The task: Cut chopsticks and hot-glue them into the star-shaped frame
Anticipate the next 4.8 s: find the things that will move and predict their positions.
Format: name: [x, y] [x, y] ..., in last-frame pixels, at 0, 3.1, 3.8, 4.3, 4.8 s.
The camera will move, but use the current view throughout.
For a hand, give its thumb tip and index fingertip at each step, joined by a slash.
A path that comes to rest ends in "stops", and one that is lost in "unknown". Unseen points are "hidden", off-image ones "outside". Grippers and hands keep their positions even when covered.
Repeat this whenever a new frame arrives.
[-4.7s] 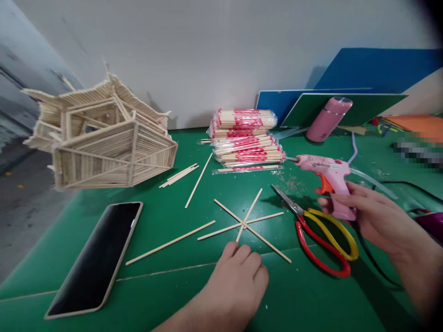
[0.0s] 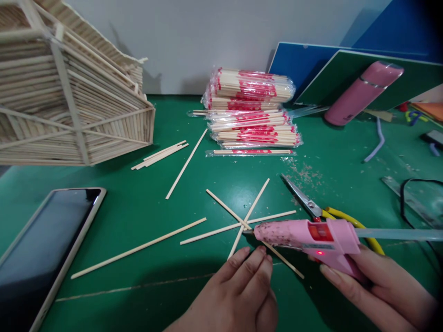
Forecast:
pink hot glue gun: [324, 241] [351, 181] [345, 185] stops
short chopstick piece: hidden hidden [247, 249] [247, 233] [245, 235]
left hand: [271, 291]/[280, 268] [265, 288]/[271, 288] [242, 250]/[251, 253] [239, 252]/[243, 249] [235, 254]/[249, 247]
right hand: [323, 278]/[308, 243] [353, 200]/[352, 190] [260, 251]/[250, 252] [264, 235]/[254, 235] [258, 235]/[248, 237]

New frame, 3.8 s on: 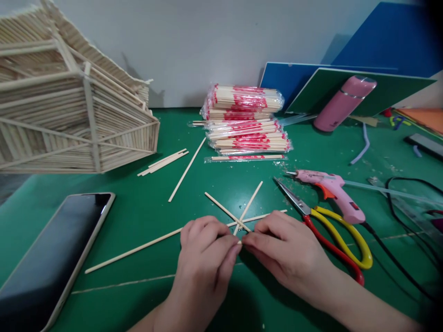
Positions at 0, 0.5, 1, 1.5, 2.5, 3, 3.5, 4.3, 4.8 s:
short chopstick piece: [240, 243] [241, 230] stops
left hand: [236, 243]/[244, 246] [234, 247]/[237, 245] [230, 249]/[243, 243] [231, 254]/[245, 236] [232, 254]/[245, 234] [233, 255]/[245, 236] [235, 255]/[244, 238] [235, 232]/[232, 242] [233, 235]/[233, 245]
right hand: [252, 244]/[244, 246] [256, 231]/[248, 232] [251, 231]/[243, 234] [251, 233]/[244, 237] [250, 226]/[242, 229] [260, 224]/[251, 222] [259, 238]/[251, 240] [258, 237]/[253, 240] [258, 237]/[253, 244]

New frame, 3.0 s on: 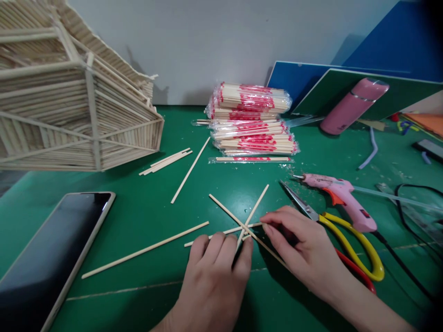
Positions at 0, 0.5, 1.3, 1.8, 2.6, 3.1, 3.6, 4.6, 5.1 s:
left hand: [239, 262]/[252, 242] [241, 262]/[250, 244] [242, 237]/[238, 248] stops
right hand: [269, 230]/[259, 228] [267, 245]/[258, 247] [266, 243]/[260, 246] [266, 244]/[260, 250] [265, 245]/[257, 246] [265, 243]/[261, 251] [265, 245]/[257, 246] stops

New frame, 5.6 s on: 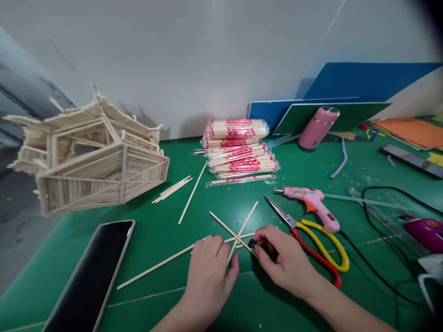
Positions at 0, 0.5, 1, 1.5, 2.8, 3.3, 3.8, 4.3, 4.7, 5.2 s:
left hand: [233, 253]/[231, 259] [232, 251]/[230, 260] [232, 251]/[231, 259] [233, 251]/[231, 259] [230, 250]/[231, 259] [231, 251]/[232, 259] [232, 251]/[231, 259] [236, 257]/[241, 248] stops
right hand: [261, 249]/[255, 245] [251, 253]/[243, 253] [250, 248]/[242, 249] [246, 253]/[238, 252] [244, 249]/[239, 251] [243, 246]/[241, 250] [251, 240]/[247, 239] [254, 239]/[253, 243] stops

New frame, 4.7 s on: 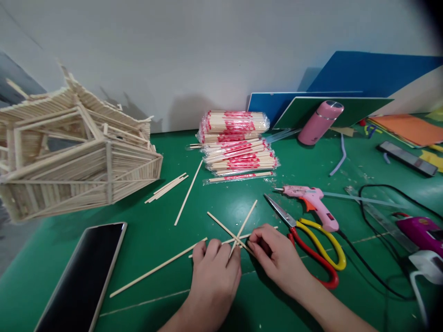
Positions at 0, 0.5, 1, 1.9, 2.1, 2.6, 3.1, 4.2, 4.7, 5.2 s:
red and yellow scissors: [300, 231] [300, 231] [300, 231] [300, 231] [300, 231] [300, 231] [300, 231] [300, 231] [299, 233] [298, 249]
short chopstick piece: [239, 246] [240, 247] [237, 248] [236, 249] [236, 249] [236, 250] [242, 250] [242, 249] [234, 241] [237, 228]
left hand: [238, 257]/[240, 249] [238, 257]/[240, 249] [233, 252]/[232, 260] [232, 254]/[232, 260] [232, 254]/[232, 260] [231, 256]/[232, 261] [242, 258]/[246, 255] [243, 256]/[241, 260] [235, 244]/[231, 249] [237, 234]/[233, 238]
right hand: [254, 243]/[252, 248] [254, 243]/[251, 247] [249, 252]/[241, 255] [243, 251]/[239, 254] [244, 250]/[240, 253] [242, 251]/[241, 255] [249, 249]/[249, 255] [315, 225]/[315, 216] [317, 245]/[316, 244] [315, 271]/[300, 242]

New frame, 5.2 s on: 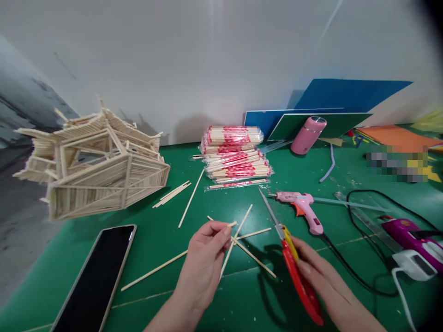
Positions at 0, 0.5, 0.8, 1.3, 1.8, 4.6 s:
red and yellow scissors: [287, 245] [269, 254] [259, 259] [260, 260] [259, 262] [262, 276]
short chopstick piece: [232, 224] [228, 214] [229, 217] [232, 219] [232, 220] [242, 235]
left hand: [231, 228]/[229, 233] [227, 219]/[226, 219] [229, 221]/[228, 221] [232, 224]/[231, 223] [234, 224]/[233, 224] [243, 237]/[245, 242]

